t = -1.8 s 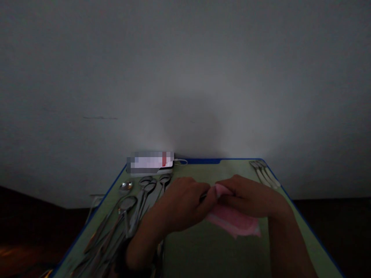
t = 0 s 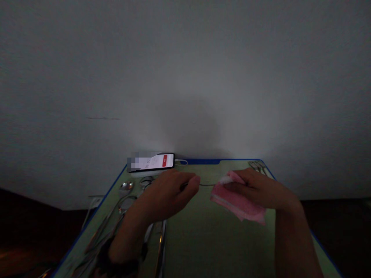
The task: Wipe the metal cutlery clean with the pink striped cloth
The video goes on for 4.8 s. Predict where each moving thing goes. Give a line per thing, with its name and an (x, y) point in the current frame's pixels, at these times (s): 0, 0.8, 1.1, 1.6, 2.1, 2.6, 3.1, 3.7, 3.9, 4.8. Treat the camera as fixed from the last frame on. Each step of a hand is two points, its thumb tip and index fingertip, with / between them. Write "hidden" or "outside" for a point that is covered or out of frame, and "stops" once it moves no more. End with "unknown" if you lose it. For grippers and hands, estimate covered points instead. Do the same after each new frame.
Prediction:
pink striped cloth: (237, 201) (235, 203) (229, 206) (232, 206) (232, 213) (242, 203) (224, 199) (200, 196) (202, 199) (228, 161)
round metal soup spoon: (206, 185) (210, 186) (209, 185) (209, 187) (210, 189) (206, 173) (202, 171) (189, 162) (189, 162) (200, 164)
left hand: (200, 180)/(188, 199) (204, 182)/(191, 198) (204, 181)/(190, 196) (212, 186)/(199, 199) (217, 190)/(210, 195) (197, 166)/(195, 166) (199, 163)/(191, 159) (187, 157)/(194, 164) (185, 155)/(191, 161) (206, 167)/(207, 173)
right hand: (227, 187)/(237, 194) (226, 188)/(236, 195) (224, 191)/(231, 197) (225, 193)/(232, 200) (220, 194)/(225, 202) (234, 187)/(238, 197) (218, 184)/(219, 190) (199, 176)/(197, 187) (199, 180)/(200, 190) (231, 152)/(230, 148)

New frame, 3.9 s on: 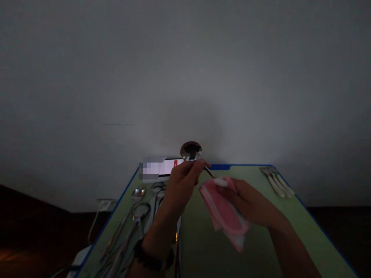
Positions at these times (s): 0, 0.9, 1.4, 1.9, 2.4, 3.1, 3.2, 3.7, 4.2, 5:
pink striped cloth: (224, 210) (245, 168) (252, 165) (245, 164) (240, 161) (255, 164) (249, 162) (252, 173) (257, 163) (257, 159)
round metal soup spoon: (208, 170) (221, 173) (226, 178) (220, 182) (236, 196) (240, 188) (238, 192) (229, 190) (239, 192) (240, 185)
left hand: (203, 163)/(208, 169) (229, 177)/(228, 183) (231, 183)/(229, 194) (225, 183)/(222, 202) (238, 203)/(236, 216) (240, 197)/(235, 210) (242, 203)/(236, 215) (216, 208)/(213, 214) (243, 206)/(238, 213) (237, 199)/(231, 209)
right hand: (220, 190)/(220, 200) (248, 159)/(246, 155) (252, 157)/(248, 152) (250, 162)/(245, 165) (251, 158)/(237, 154) (265, 157)/(258, 154) (257, 157)/(246, 153) (257, 172)/(250, 175) (265, 162)/(246, 167) (266, 157)/(251, 157)

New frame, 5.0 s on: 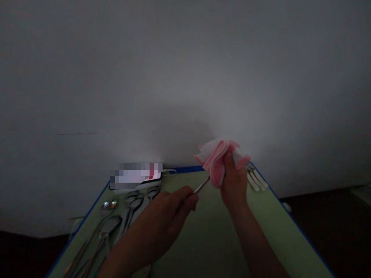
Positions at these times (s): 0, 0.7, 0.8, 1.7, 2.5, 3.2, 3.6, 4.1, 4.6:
pink striped cloth: (220, 159) (217, 162) (220, 160) (219, 163) (220, 160) (201, 164) (197, 165) (196, 166) (193, 167)
round metal soup spoon: (202, 185) (199, 187) (204, 186) (201, 185) (205, 182) (208, 160) (207, 159) (206, 160) (203, 161)
left hand: (196, 200)/(193, 211) (192, 197)/(188, 213) (198, 196)/(194, 212) (191, 202)/(182, 216) (194, 202)/(191, 220) (203, 192)/(201, 208) (200, 186)/(198, 199) (199, 186)/(199, 202) (195, 183)/(193, 213)
right hand: (226, 156)/(216, 157) (221, 158)/(215, 163) (229, 156)/(215, 159) (222, 160)/(222, 169) (227, 153)/(218, 150) (210, 163)/(203, 175) (204, 166)/(198, 179) (202, 167)/(197, 179) (199, 169)/(196, 181)

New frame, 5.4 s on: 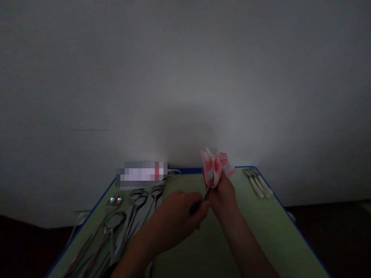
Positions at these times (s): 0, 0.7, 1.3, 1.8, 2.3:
pink striped cloth: (216, 167) (214, 175) (214, 164) (209, 165) hidden
round metal soup spoon: (208, 192) (196, 186) (200, 179) (209, 175) (210, 176)
left hand: (208, 205)/(201, 221) (177, 194)/(181, 196) (192, 184)/(191, 182) (202, 190)/(207, 179) (192, 200)/(193, 202)
right hand: (218, 164)/(215, 168) (215, 181)/(209, 177) (222, 164)/(207, 163) (215, 170)/(201, 173) unknown

